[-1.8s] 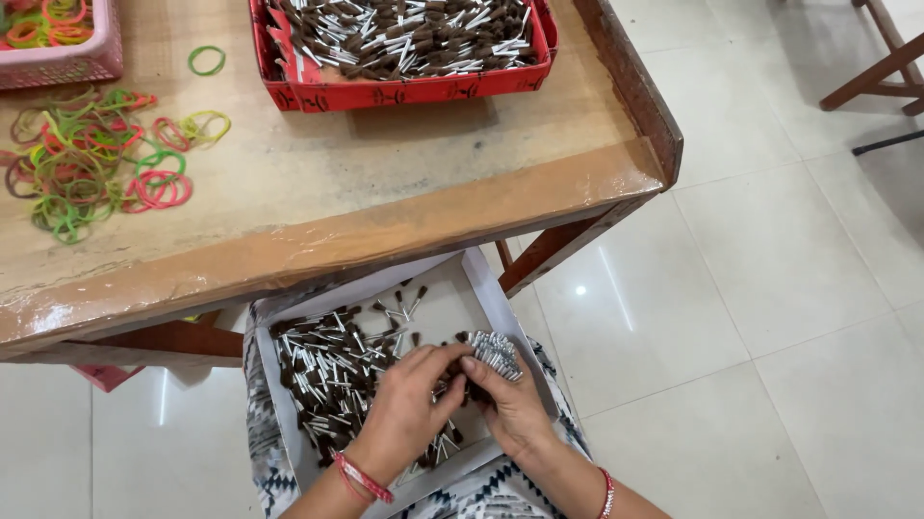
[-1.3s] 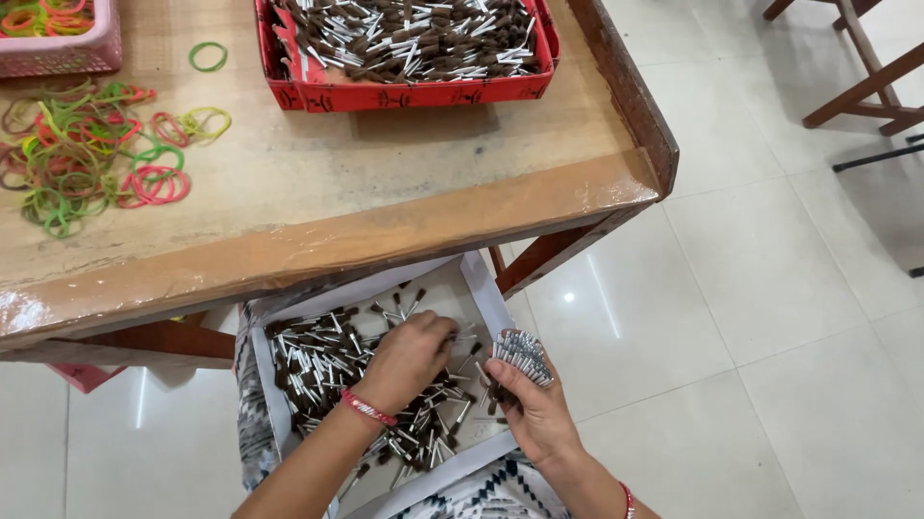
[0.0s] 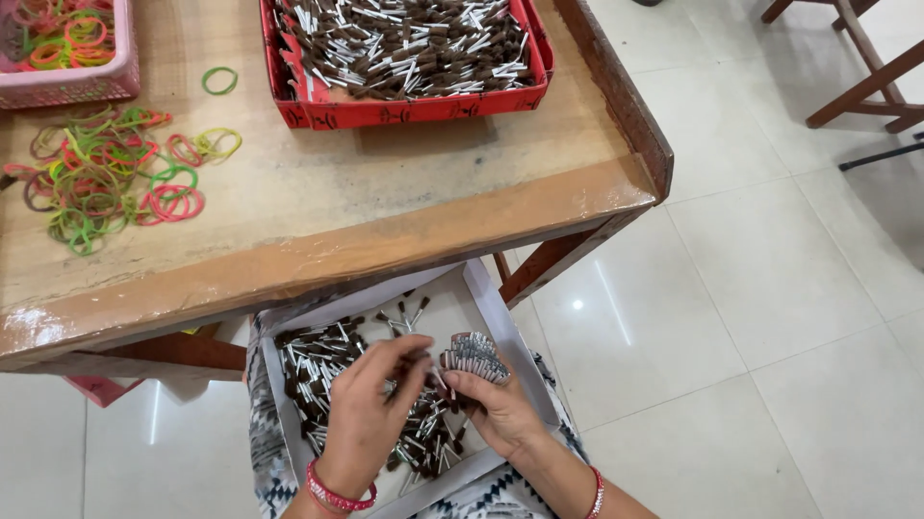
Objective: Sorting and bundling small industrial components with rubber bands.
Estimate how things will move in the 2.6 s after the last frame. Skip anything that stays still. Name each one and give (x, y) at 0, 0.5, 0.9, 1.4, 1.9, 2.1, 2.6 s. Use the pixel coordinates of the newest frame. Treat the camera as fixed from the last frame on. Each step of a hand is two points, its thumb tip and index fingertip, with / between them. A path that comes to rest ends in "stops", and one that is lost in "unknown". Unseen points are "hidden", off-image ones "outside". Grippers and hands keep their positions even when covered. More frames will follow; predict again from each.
bundle of small brushes: (474, 362) (461, 370) (458, 398) (452, 434) (444, 406) (450, 403) (451, 380)
left hand: (426, 367)/(428, 342) (453, 428)/(437, 358) (455, 445)/(466, 354) (440, 454)/(447, 393) (352, 348)/(361, 331) (357, 358)/(361, 341) (429, 446)/(444, 422)
right hand: (455, 375)/(456, 342) (449, 386)/(440, 376) (437, 417)/(428, 376) (436, 457)/(422, 423) (427, 430)/(426, 397) (434, 413)/(434, 391) (441, 389)/(435, 389)

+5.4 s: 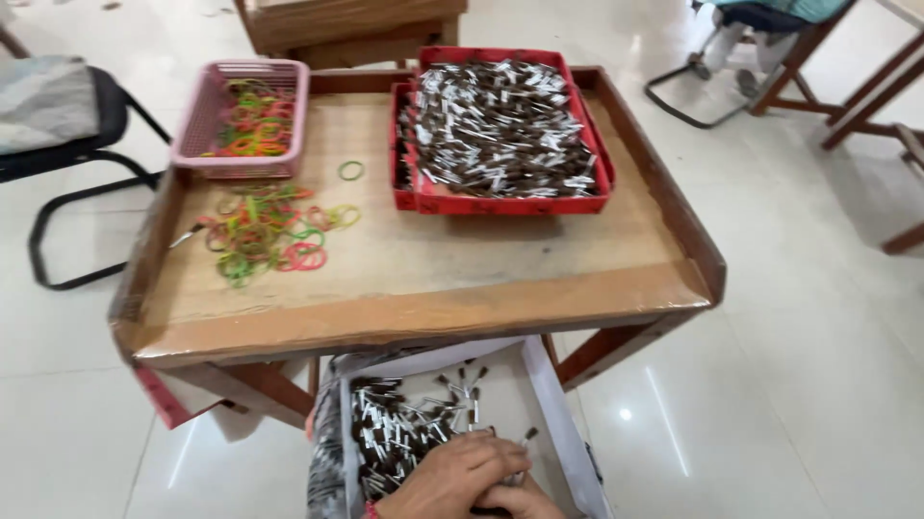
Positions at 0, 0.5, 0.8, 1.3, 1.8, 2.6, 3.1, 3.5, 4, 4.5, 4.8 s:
bundle of small brushes: (505, 476) (507, 455) (508, 442) (510, 420) (468, 335) (519, 268) (520, 322) (507, 393) (490, 413) (507, 386) (577, 343)
yellowish rubber band: hidden hidden hidden hidden (407, 326) (348, 280) (413, 360) (431, 407) (520, 417) (505, 418) (572, 382)
green rubber band: hidden hidden hidden hidden (406, 354) (472, 464) stops
left hand: (502, 506)/(519, 462) (462, 473)/(483, 444) (236, 259)/(243, 248) (258, 248)/(254, 235) (382, 323)/(387, 303) (336, 269)/(352, 284) (395, 357)/(411, 359) (452, 443)/(424, 370) (523, 453)/(500, 357) (511, 444)/(467, 344) (469, 446)/(455, 384)

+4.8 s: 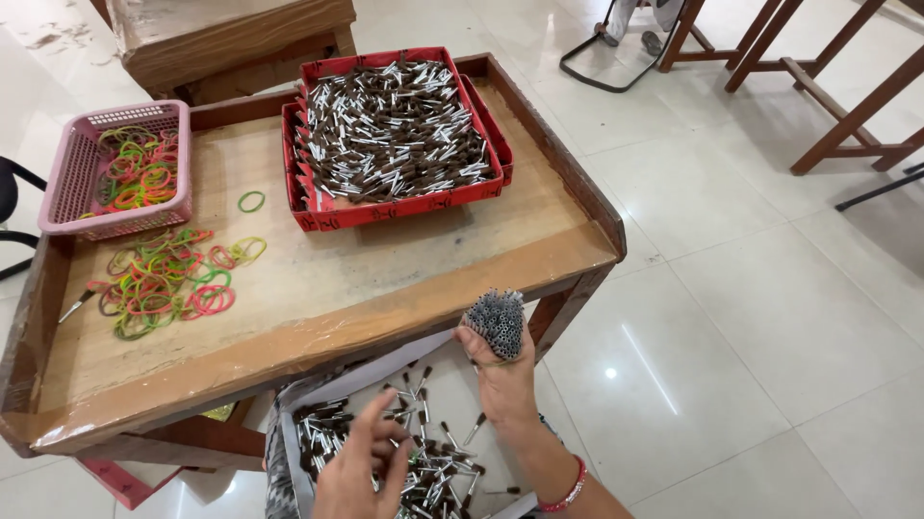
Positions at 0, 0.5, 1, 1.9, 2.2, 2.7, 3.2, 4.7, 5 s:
bundle of small brushes: (495, 323) (446, 411) (443, 427) (448, 396) (450, 388) (459, 384) (445, 385) (423, 436) (396, 462)
yellowish rubber band: (495, 362) (449, 436) (446, 447) (449, 414) (452, 408) (460, 410) (446, 418) (425, 451) (392, 470)
left hand: (403, 443)/(381, 386) (466, 446)/(452, 363) (459, 465)/(448, 386) (428, 449)/(411, 416) (425, 440)/(416, 422) (405, 413)/(393, 404) (404, 415)/(403, 380) (422, 486)/(431, 406) (413, 486)/(405, 424)
right hand: (454, 343)/(469, 313) (419, 434)/(431, 367) (412, 455)/(412, 387) (422, 428)/(426, 383) (427, 406)/(436, 367) (436, 396)/(447, 362) (414, 414)/(444, 349) (392, 474)/(383, 420) (409, 471)/(402, 450)

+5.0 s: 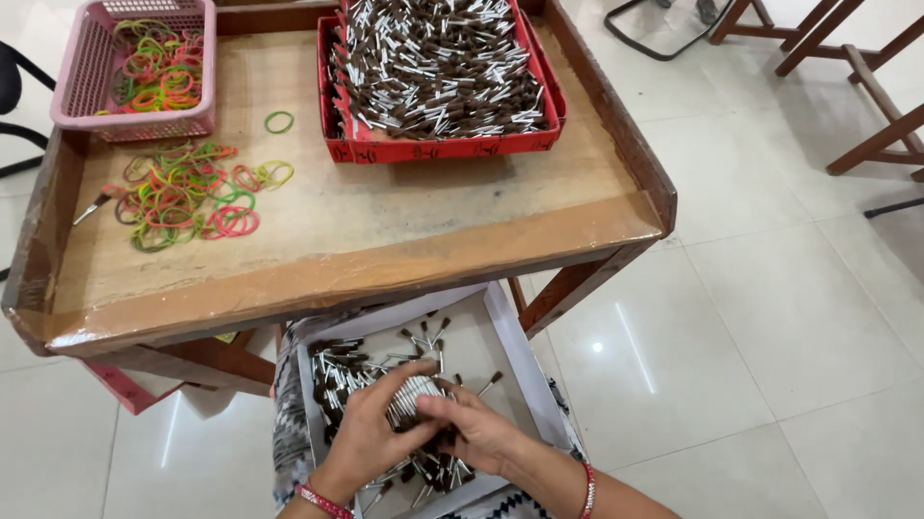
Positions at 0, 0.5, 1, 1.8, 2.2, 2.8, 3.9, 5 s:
bundle of small brushes: (416, 399) (395, 377) (360, 228) (358, 198) (349, 198) (308, 186) (326, 203) (340, 206)
yellowish rubber band: (411, 407) (396, 358) hidden hidden hidden hidden hidden hidden
small metal-handled brush: hidden hidden hidden (376, 211) (391, 209) (481, 177) stops
left hand: (433, 424)/(431, 364) (389, 371)/(401, 344) (327, 215)/(353, 208) (354, 157)/(348, 115) (371, 234)/(363, 157) (338, 189)/(311, 117) (339, 181)/(337, 164) (364, 226)/(344, 161)
right hand: (426, 409)/(418, 388) (414, 451)/(424, 361) (360, 268)/(366, 184) (377, 218)/(383, 202) (402, 217)/(405, 207) (440, 206)/(440, 184) (377, 215)/(370, 193) (393, 198)/(389, 186)

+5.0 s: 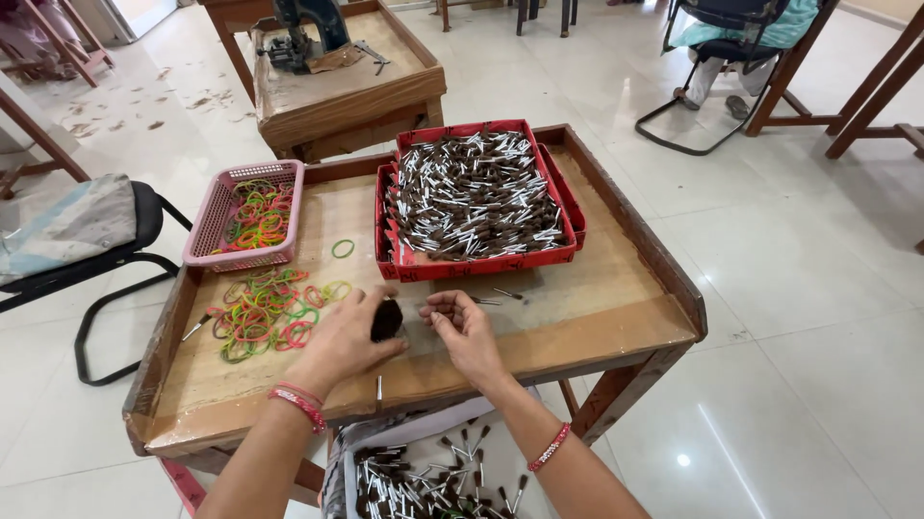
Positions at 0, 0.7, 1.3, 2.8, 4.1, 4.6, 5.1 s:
bundle of small brushes: (385, 321) (391, 328) (391, 326) (438, 309) (449, 306) (382, 327) (354, 318)
left hand: (405, 339)/(390, 283) (390, 314)/(396, 306) (408, 337)/(399, 304) (361, 365)/(362, 348) (467, 327)/(438, 277) (400, 343)/(403, 296) (386, 303)/(362, 264)
right hand: (432, 312)/(429, 300) (420, 313)/(407, 305) (445, 305)/(445, 290) (430, 332)/(437, 284) (441, 449)/(436, 427) (464, 423)/(460, 410) (552, 246)/(567, 249)

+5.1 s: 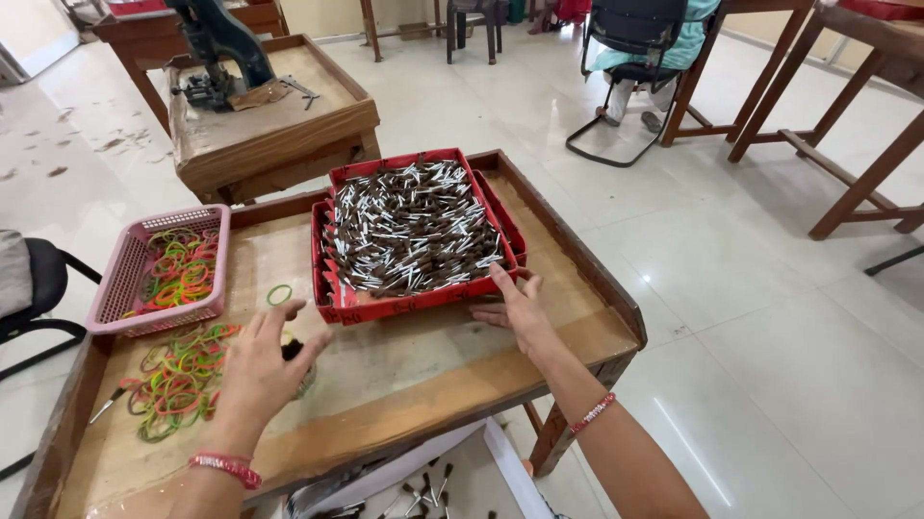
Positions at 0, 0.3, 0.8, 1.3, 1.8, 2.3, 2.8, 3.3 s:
bundle of small brushes: (296, 365) (296, 365) (296, 365) (296, 365) (296, 365) (296, 365) (296, 365) (403, 318)
red tray heaped with brushes: (416, 231) (425, 215) (435, 231) (434, 229) (407, 222) (356, 219) stops
red cardboard tray: (323, 262) (323, 262) (323, 262) (323, 262) (323, 262) (338, 271) (354, 282) (367, 283)
left hand: (332, 343)/(302, 304) (336, 283)/(311, 263) (330, 220)/(314, 208) (317, 215)/(312, 210) (313, 270)/(285, 258) (292, 295)/(285, 275) (289, 306)/(269, 287) (423, 327)/(409, 293)
right hand: (497, 267)/(513, 269) (516, 232)/(520, 232) (550, 221)/(537, 217) (530, 228)/(538, 203) (502, 187)/(510, 181) (469, 201)/(469, 200) (455, 181)/(462, 181) (518, 287)/(512, 274)

